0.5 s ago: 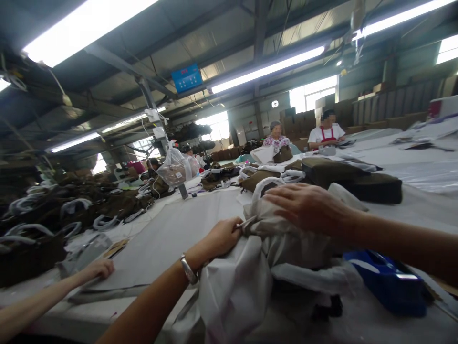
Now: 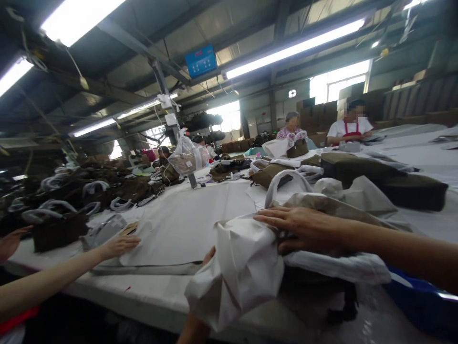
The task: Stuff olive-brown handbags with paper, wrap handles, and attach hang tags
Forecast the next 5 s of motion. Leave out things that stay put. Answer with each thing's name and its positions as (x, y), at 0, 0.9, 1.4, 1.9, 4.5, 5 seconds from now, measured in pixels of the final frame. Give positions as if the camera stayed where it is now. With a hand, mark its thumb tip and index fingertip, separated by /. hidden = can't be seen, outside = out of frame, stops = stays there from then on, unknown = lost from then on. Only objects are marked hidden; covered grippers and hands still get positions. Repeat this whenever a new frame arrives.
olive-brown handbag with white-wrapped handles: (315, 282) (319, 271) (311, 280) (291, 272) (285, 257) (279, 257)
crumpled white stuffing paper: (247, 260) (278, 208) (297, 247) hidden hidden hidden
right hand: (279, 250)/(253, 218) (299, 221)/(279, 198) (314, 267)/(285, 264) unknown

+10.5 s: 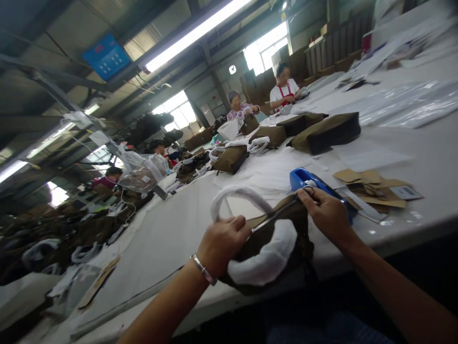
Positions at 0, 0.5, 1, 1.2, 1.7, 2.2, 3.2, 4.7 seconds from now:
olive-brown handbag with white-wrapped handles: (268, 247) (254, 248) (255, 242) (254, 237) (251, 232) (251, 236) (255, 243) (258, 252)
left hand: (244, 231)/(244, 235) (198, 247)/(205, 251) (194, 245)/(200, 247) (186, 254)/(189, 241) (228, 246)/(215, 237) (234, 272)/(222, 268) (237, 208)/(235, 187) (238, 208)/(239, 190)
right hand: (301, 191)/(298, 197) (288, 190)/(290, 196) (296, 191)/(297, 190) (298, 194)/(295, 187) (280, 204)/(277, 191) (292, 228)/(292, 215) (277, 215)/(266, 211) (253, 201)/(247, 192)

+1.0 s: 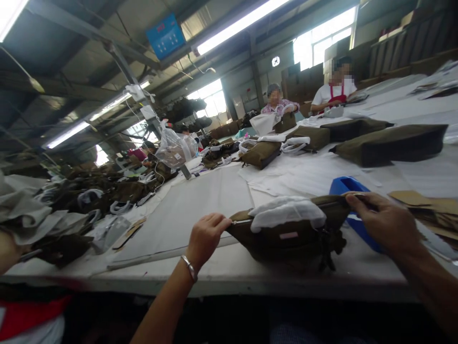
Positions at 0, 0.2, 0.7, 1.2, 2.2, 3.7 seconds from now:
olive-brown handbag with white-wrapped handles: (288, 234) (283, 231) (280, 226) (280, 229) (294, 234) (298, 243)
left hand: (226, 220)/(231, 224) (218, 227)/(220, 216) (254, 231)/(239, 221) (258, 257)/(246, 249) (284, 195)/(287, 173) (287, 195)/(290, 177)
right hand: (345, 196)/(345, 196) (350, 198)/(343, 192) (322, 205)/(317, 192) (335, 232)/(336, 218) (329, 212)/(321, 204) (310, 190)/(305, 180)

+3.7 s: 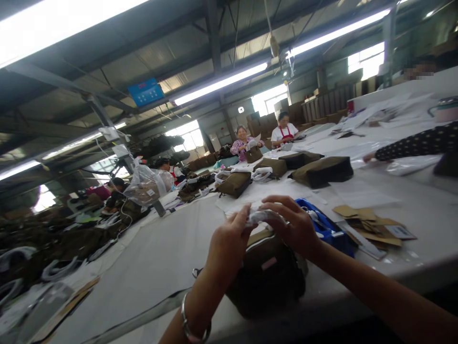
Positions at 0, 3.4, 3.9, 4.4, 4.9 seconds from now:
olive-brown handbag with white-wrapped handles: (266, 270) (270, 230) (262, 262) stops
white serrated handle strap: hidden (308, 174) (259, 214) (253, 212) (249, 208)
left hand: (250, 223)/(251, 207) (249, 208)/(253, 230) (246, 213)/(237, 207) (248, 210)/(240, 202) (242, 202)/(240, 199)
right hand: (265, 217)/(260, 209) (311, 185)/(309, 191) (258, 224)/(261, 233) (261, 226)/(259, 226) (266, 221)/(257, 207)

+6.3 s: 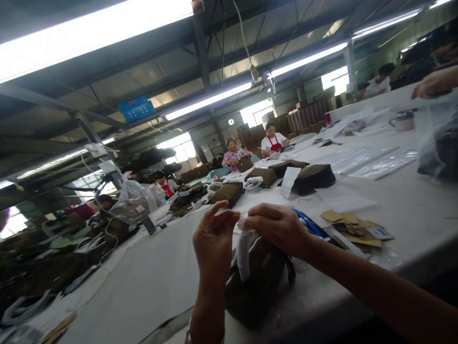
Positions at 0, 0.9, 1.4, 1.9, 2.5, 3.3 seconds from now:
olive-brown handbag with white-wrapped handles: (256, 282) (248, 278) (241, 283) (236, 277) (236, 277) (238, 281)
white serrated handle strap: (242, 221) (236, 216) (244, 254) (247, 259) stops
left hand: (234, 212)/(221, 202) (232, 220)/(229, 208) (261, 282)/(273, 277) (298, 295)/(305, 264) (291, 286)/(297, 295) (268, 276)/(267, 265)
right hand: (249, 226)/(241, 228) (307, 254)/(300, 251) (296, 260)/(289, 261) (303, 278)/(295, 277) (334, 259)/(327, 257) (286, 269)/(284, 275)

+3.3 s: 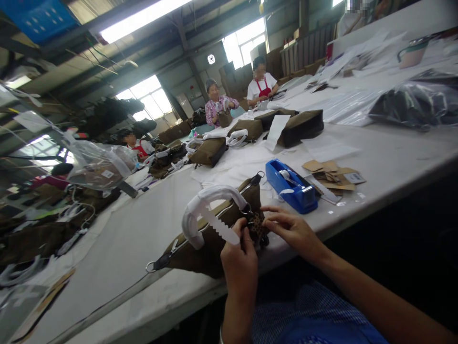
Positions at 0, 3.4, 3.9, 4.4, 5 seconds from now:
olive-brown handbag with white-wrapped handles: (213, 241) (248, 200) (254, 200) (231, 212) (214, 228)
right hand: (264, 223)/(262, 226) (257, 226)/(251, 219) (261, 234)/(256, 228) (262, 227)/(261, 227) (260, 218)/(257, 220)

